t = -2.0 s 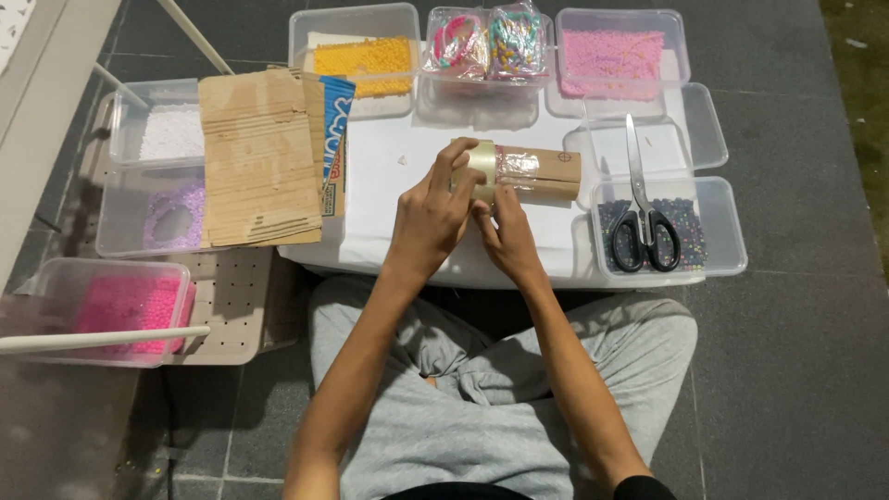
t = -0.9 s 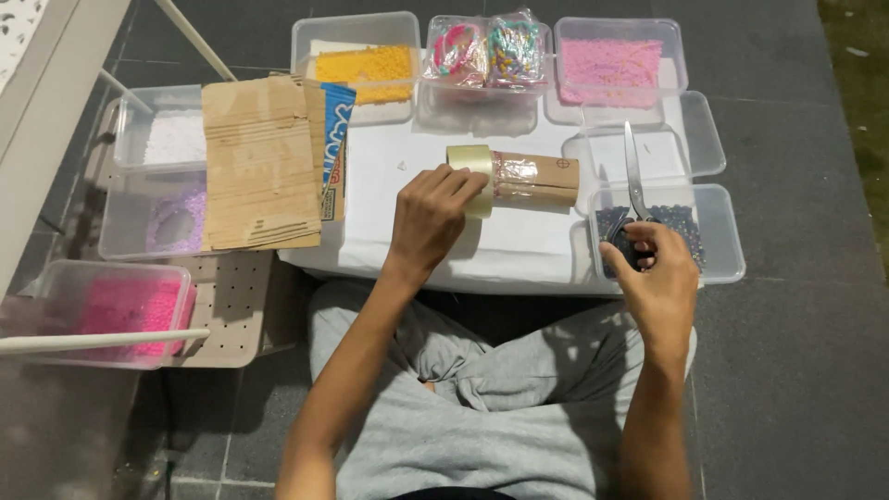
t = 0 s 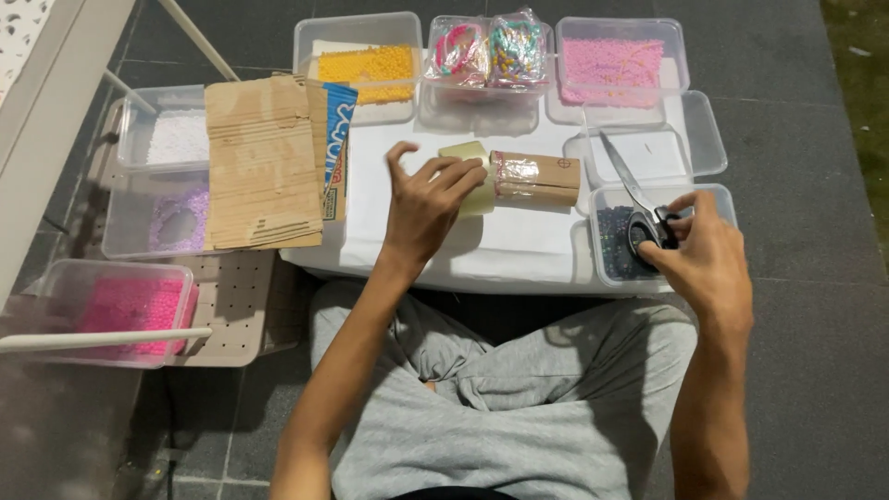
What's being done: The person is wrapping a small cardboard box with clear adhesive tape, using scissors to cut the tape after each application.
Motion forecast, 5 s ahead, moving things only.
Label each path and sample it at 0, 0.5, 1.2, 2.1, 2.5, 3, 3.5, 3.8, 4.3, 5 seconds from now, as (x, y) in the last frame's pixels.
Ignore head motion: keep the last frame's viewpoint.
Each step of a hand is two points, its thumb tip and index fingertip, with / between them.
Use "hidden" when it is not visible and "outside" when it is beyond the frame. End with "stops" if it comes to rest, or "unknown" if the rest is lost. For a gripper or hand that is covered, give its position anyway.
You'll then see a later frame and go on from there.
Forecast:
roll of clear tape: (468, 178) (465, 192) (463, 194) (459, 198) (459, 190) (453, 191) (457, 175) (458, 175) (458, 173) (422, 159)
black-handled scissors: (646, 208) (619, 193) (563, 208) (539, 199) (530, 198) (531, 195) (517, 190) (515, 192) (517, 187) (573, 180)
left hand: (469, 180)/(486, 170) (471, 179)/(474, 175) (476, 170)/(482, 168) (466, 174)/(475, 179) (470, 167)/(477, 171) (453, 169)/(469, 171) (456, 156)/(462, 165) (448, 139)/(450, 146) (453, 176)/(404, 118) (435, 177)/(423, 122)
right hand: (645, 255)/(674, 209) (590, 280)/(630, 182) (564, 256)/(575, 203) (561, 216)/(544, 194) (523, 236)/(540, 196) (549, 205)/(532, 190) (529, 234)/(531, 186) (516, 243)/(527, 185) (512, 243)/(536, 188) (546, 231)/(582, 181)

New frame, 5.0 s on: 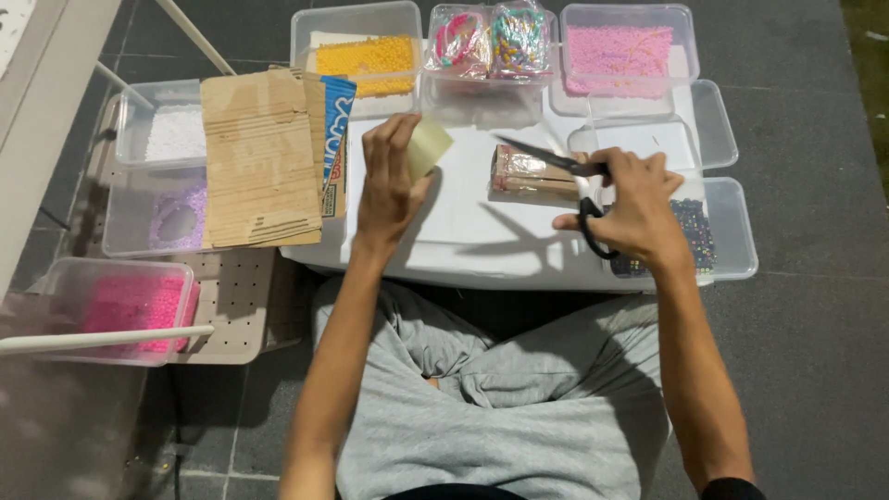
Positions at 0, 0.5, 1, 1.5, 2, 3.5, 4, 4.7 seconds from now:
roll of clear tape: (421, 149) (420, 158) (418, 172) stops
black-handled scissors: (576, 169) (645, 166) (645, 197) stops
small cardboard box: (536, 172) (536, 172) (536, 172) (536, 172) (537, 169) (528, 201) stops
left hand: (435, 168)/(421, 111) (457, 183)/(467, 158) (474, 204)/(483, 188) (517, 210)/(516, 189) (498, 185)/(507, 172) (508, 225)/(514, 183) (499, 211)/(513, 181) (515, 222)/(513, 179)
right hand: (548, 223)/(586, 170) (636, 206)/(670, 159) (633, 231)/(671, 201) (538, 227)/(556, 200) (518, 185)/(520, 192) (532, 195)/(537, 199) (523, 206)/(527, 207) (521, 203)/(527, 203)

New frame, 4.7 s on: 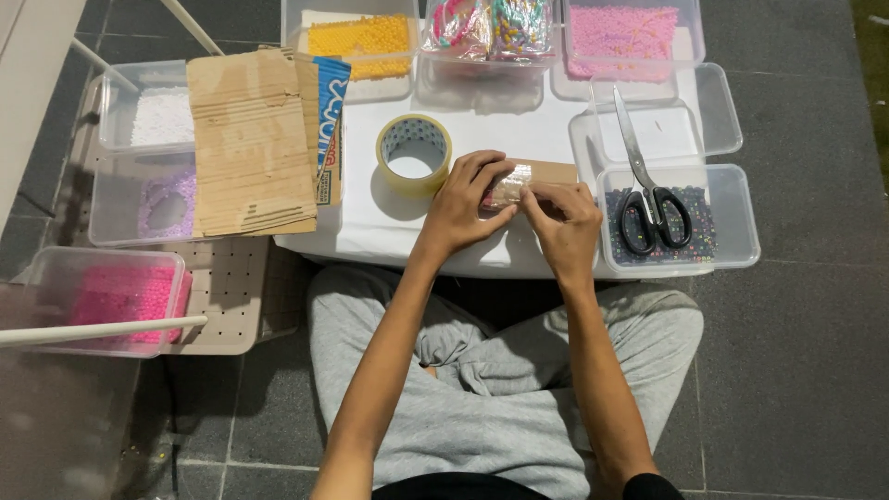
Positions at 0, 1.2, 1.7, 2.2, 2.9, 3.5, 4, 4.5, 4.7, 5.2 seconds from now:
roll of clear tape: (414, 154) (414, 154) (414, 154) (414, 154) (418, 144) (464, 162) (464, 165) (468, 161) (463, 158) (474, 155)
small cardboard box: (529, 185) (528, 183) (528, 181) (529, 177) (541, 153) stops
left hand: (515, 210)/(515, 166) (519, 208)/(518, 175) (510, 194)/(512, 160) (512, 188)/(508, 149) (450, 172)/(440, 137) (456, 181)/(449, 157) (463, 196)/(448, 144) (456, 181)/(460, 181) (459, 162)/(455, 172) (471, 156)/(462, 165)
right hand: (522, 191)/(528, 190) (532, 190)/(526, 171) (531, 205)/(524, 169) (522, 202)/(522, 160) (536, 187)/(521, 178) (472, 206)/(471, 191) (470, 205)/(467, 193) (468, 206)/(469, 188) (465, 204)/(465, 185) (473, 188)/(476, 205)

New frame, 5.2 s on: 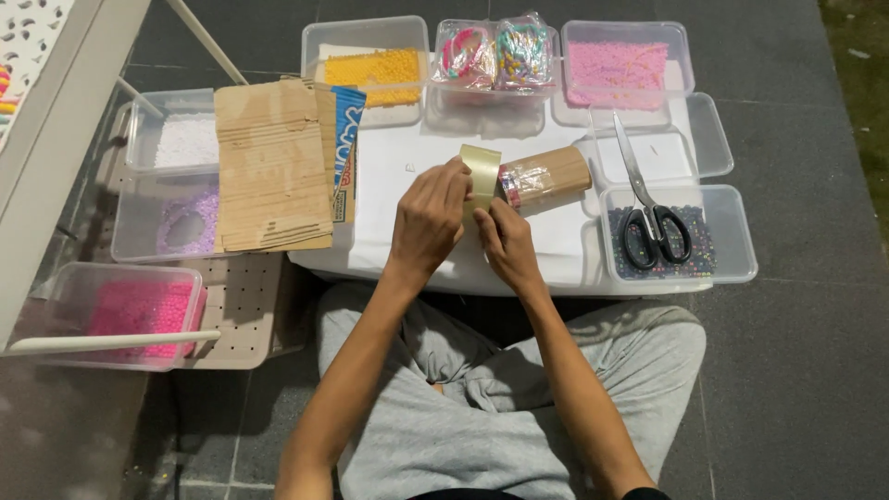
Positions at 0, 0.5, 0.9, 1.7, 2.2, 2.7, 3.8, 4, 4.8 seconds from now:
left hand: (473, 180)/(465, 189) (476, 191)/(472, 191) (484, 190)/(472, 184) (475, 180)/(470, 178) (477, 178)/(472, 184) (477, 183)/(479, 177) (476, 188)/(474, 202) (473, 168)/(473, 184) (484, 171)/(494, 174)
right hand: (476, 210)/(479, 227) (478, 208)/(480, 225) (462, 226)/(469, 224) (460, 223)/(469, 223) (472, 220)/(470, 197) (474, 220)/(474, 194) (469, 205)/(473, 204) (468, 213)/(473, 213) (628, 253)/(663, 225)

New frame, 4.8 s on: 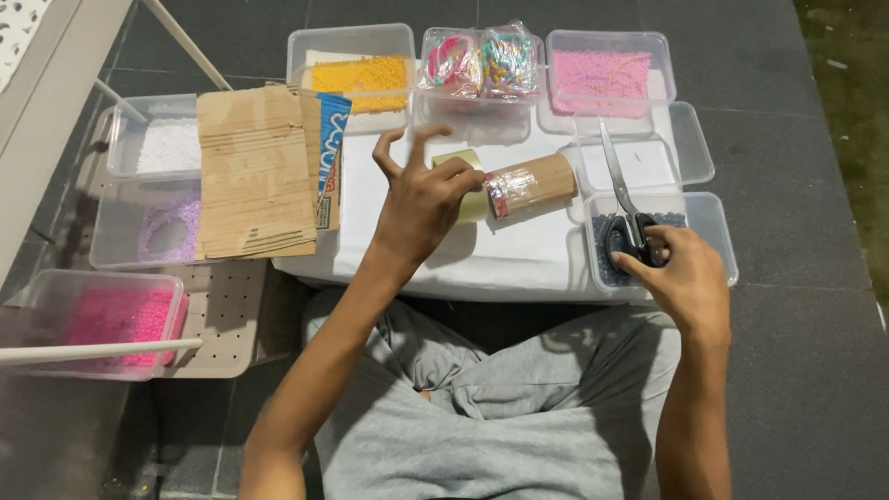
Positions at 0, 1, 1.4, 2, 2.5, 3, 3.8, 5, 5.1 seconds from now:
roll of clear tape: (461, 185) (468, 200) (469, 205) (467, 208) (467, 209) (468, 206) (396, 174) (400, 180) (400, 180)
black-handled scissors: (629, 210) (577, 219) (563, 198) (555, 193) (550, 190) (554, 190) (634, 218) (626, 220) (626, 220)
left hand: (476, 180)/(485, 183) (480, 174)/(484, 176) (483, 176)/(485, 180) (474, 169)/(480, 180) (479, 171)/(482, 179) (498, 167)/(413, 84) (429, 190)/(466, 163) (497, 221)/(490, 188) (498, 220)/(490, 187)
right hand: (617, 262)/(651, 235) (586, 280)/(616, 210) (569, 256)/(600, 206) (579, 226)/(594, 199) (559, 229)/(588, 204) (556, 236)/(583, 202) (623, 253)/(636, 238) (561, 236)/(570, 214) (510, 224)/(525, 199)

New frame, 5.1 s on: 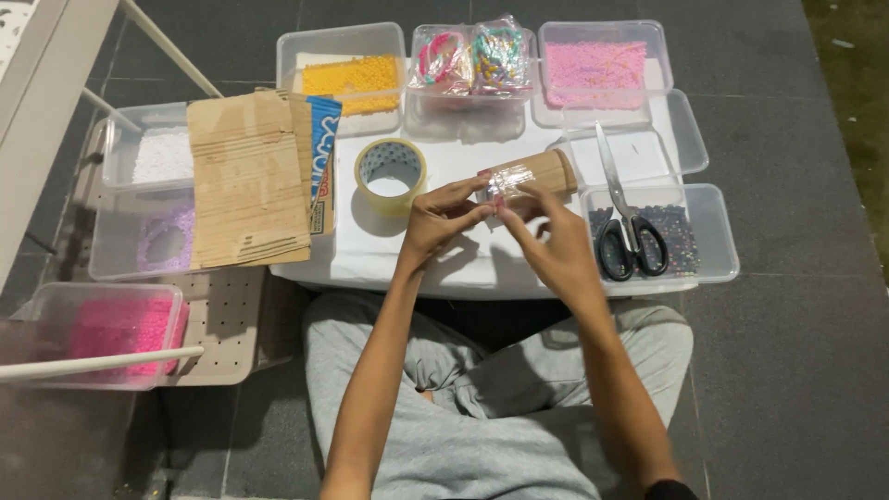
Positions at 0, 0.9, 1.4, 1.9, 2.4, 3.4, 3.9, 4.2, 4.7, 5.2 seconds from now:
small cardboard box: (526, 182) (520, 179) (510, 201) (515, 216) (514, 210) (513, 209) stops
left hand: (492, 212)/(482, 178) (510, 201)/(482, 165) (473, 208)/(484, 176) (486, 203)/(492, 192) (484, 189)/(484, 190) (479, 187)/(487, 175) (507, 228)/(498, 172) (502, 228)/(499, 172) (510, 228)/(499, 176) (495, 199)/(498, 190)
right hand: (503, 215)/(517, 189) (563, 178)/(569, 178) (529, 190)/(532, 186) (516, 197)/(515, 198) (508, 211)/(514, 204) (505, 209)/(514, 201) (506, 208)/(510, 202) (501, 203)/(505, 201) (512, 195)/(535, 170) (507, 209)/(500, 192)

